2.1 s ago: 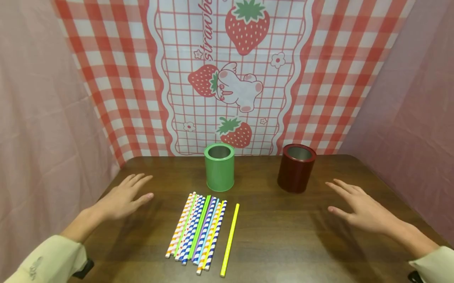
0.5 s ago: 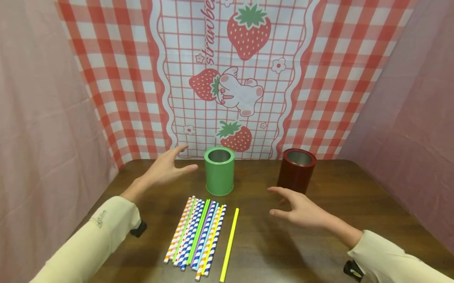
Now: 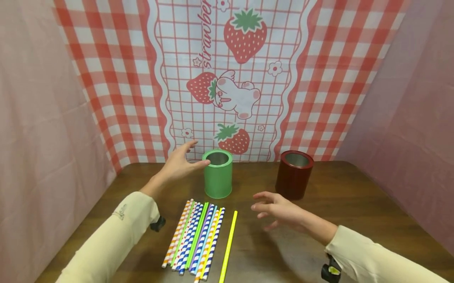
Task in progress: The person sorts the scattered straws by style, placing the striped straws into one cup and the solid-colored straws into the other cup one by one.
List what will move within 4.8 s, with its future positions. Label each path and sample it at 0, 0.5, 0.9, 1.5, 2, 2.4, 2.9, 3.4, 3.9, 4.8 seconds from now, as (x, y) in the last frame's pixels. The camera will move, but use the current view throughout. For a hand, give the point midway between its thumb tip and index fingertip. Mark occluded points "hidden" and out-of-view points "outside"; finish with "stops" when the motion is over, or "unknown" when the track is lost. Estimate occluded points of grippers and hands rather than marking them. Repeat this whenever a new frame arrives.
thick yellow straw: (228, 247) (228, 247) (228, 247) (223, 245) (226, 243) (227, 243) (227, 241) (229, 231) (232, 212) (232, 174)
left hand: (208, 150) (221, 150) (225, 150) (227, 155) stops
right hand: (256, 202) (241, 212) (235, 211) (231, 213) (233, 211) (232, 213) (229, 210) (230, 199) (234, 180) (240, 144)

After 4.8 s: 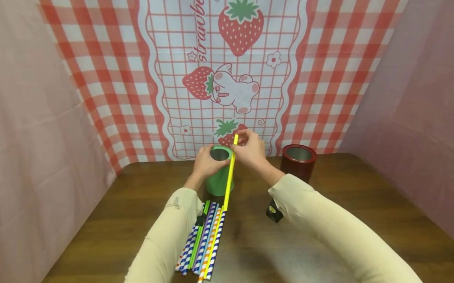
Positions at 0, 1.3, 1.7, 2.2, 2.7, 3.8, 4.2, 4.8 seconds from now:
thick yellow straw: (231, 172) (231, 136) (231, 130) (231, 131) (231, 128) (222, 152) (224, 154) (226, 152)
right hand: (238, 140) (247, 108) (250, 105) (250, 107) (250, 105) (235, 130) (232, 139) (230, 148)

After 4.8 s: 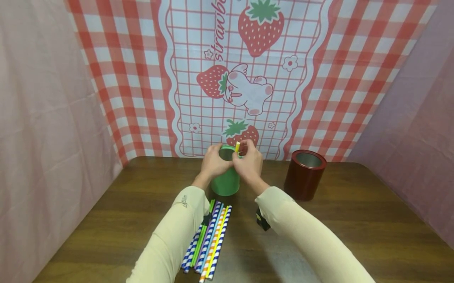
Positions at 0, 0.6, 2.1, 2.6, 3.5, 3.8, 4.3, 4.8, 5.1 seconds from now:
blue and white striped straw: (221, 242) (221, 242) (221, 242) (228, 244) (231, 244) (233, 240) (239, 234) (249, 220) (255, 207)
right hand: (241, 149) (240, 157) (229, 207) (232, 210) (230, 209) (231, 206) (238, 198) (252, 186) (261, 175)

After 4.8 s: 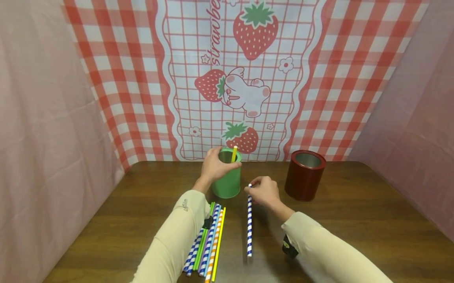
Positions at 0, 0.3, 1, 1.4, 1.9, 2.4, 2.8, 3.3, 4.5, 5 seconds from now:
blue and white striped straw: (250, 221) (255, 208) (256, 183) (255, 171) (252, 154) (252, 146) (252, 145) (240, 146) (234, 157) (235, 158)
right hand: (252, 187) (260, 176) (272, 153) (276, 145) (281, 135) (282, 132) (281, 132) (266, 137) (250, 147) (246, 152)

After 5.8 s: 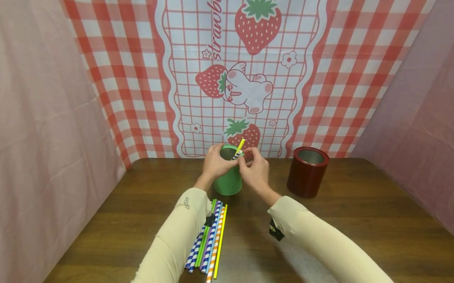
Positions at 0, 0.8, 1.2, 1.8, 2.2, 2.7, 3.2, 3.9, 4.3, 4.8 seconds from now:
thin yellow straw: (221, 241) (221, 241) (221, 241) (221, 241) (221, 241) (218, 248) (222, 249) (214, 250) (218, 250) (222, 250)
right hand: (246, 154) (238, 181) (228, 197) (222, 209) (223, 211) (222, 213) (224, 214) (225, 216) stops

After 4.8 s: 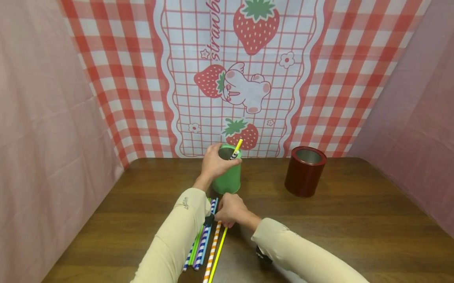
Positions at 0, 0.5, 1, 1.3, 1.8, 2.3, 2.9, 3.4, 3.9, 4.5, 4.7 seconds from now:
orange and white striped straw: (214, 248) (219, 239) (233, 226) (238, 209) (242, 183) (245, 158) (252, 142) (246, 152) (239, 155) (229, 155) (229, 155)
right hand: (224, 218) (230, 200) (244, 187) (253, 172) (267, 152) (279, 141) (285, 136) (273, 140) (261, 145) (251, 154) (250, 159)

